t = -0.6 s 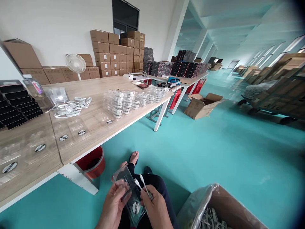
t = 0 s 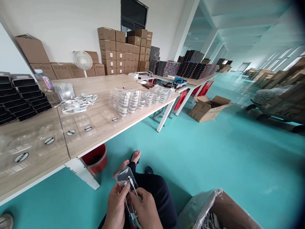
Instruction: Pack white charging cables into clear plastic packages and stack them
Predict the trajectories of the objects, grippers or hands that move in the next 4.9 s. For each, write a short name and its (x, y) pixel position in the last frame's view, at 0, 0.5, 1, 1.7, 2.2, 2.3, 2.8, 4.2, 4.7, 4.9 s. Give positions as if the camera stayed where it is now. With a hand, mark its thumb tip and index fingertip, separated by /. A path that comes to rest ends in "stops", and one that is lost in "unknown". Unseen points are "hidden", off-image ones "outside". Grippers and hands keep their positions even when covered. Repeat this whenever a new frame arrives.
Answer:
coiled white charging cable: (134, 197) (132, 194) (131, 194) (131, 198) (130, 198) (129, 198) (131, 197) (132, 213) (131, 225) (132, 228)
clear plastic package: (129, 192) (126, 189) (125, 190) (126, 191) (127, 191) (127, 191) (126, 193) (131, 205) (133, 213) (134, 216)
left hand: (130, 181)/(128, 185) (127, 178)/(124, 183) (126, 176)/(123, 180) (127, 177)/(127, 174) unknown
right hand: (131, 192)/(131, 200) (133, 194)/(130, 195) (135, 186)/(133, 192) (135, 185)/(134, 193) (138, 190)/(134, 197) (135, 190)/(134, 197) (135, 208)/(138, 194) (137, 198)/(135, 193) (138, 198)/(136, 199) (141, 199)/(140, 201)

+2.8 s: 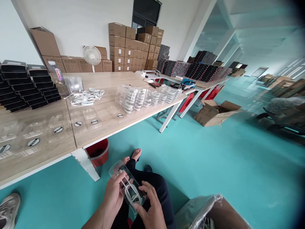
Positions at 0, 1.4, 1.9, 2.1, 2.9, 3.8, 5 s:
coiled white charging cable: (132, 191) (132, 206) (130, 217) (130, 220) outside (134, 224) (135, 205)
clear plastic package: (127, 186) (130, 198) (132, 206) (133, 209) (138, 210) (141, 206) (134, 194)
left hand: (126, 169)/(124, 172) (132, 184)/(132, 177) (138, 197)/(135, 184) (139, 196)/(134, 181) (145, 212)/(146, 209) (146, 207)/(144, 206) (137, 180)/(137, 172)
right hand: (134, 202)/(138, 190) (137, 193)/(135, 188) (138, 193)/(136, 193) (141, 195)/(139, 196) (142, 202)/(144, 212) (142, 200)/(140, 208) (140, 185)/(137, 178)

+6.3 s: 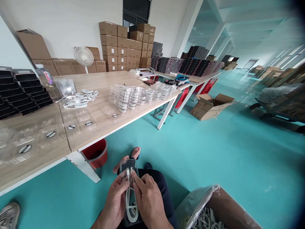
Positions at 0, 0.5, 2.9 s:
coiled white charging cable: (131, 202) (129, 200) (105, 109)
clear plastic package: (131, 193) (129, 191) (103, 104)
left hand: (130, 179)/(132, 170) (129, 178)/(130, 168) (107, 107)/(104, 100)
right hand: (135, 182)/(131, 171) (134, 185)/(131, 171) (141, 150)/(143, 145)

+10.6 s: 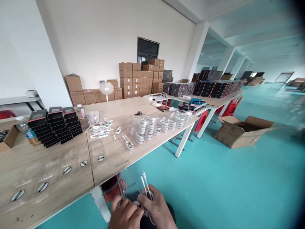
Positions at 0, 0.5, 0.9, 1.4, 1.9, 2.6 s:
coiled white charging cable: (149, 198) (159, 210) (150, 216) outside outside (141, 228)
clear plastic package: (125, 184) (135, 213) (134, 220) (134, 219) (135, 218) (133, 220)
right hand: (138, 193)/(144, 196) (152, 204)/(154, 214) (146, 209)/(146, 217) (141, 211)/(140, 228) (138, 222)/(142, 226) (138, 217)/outside

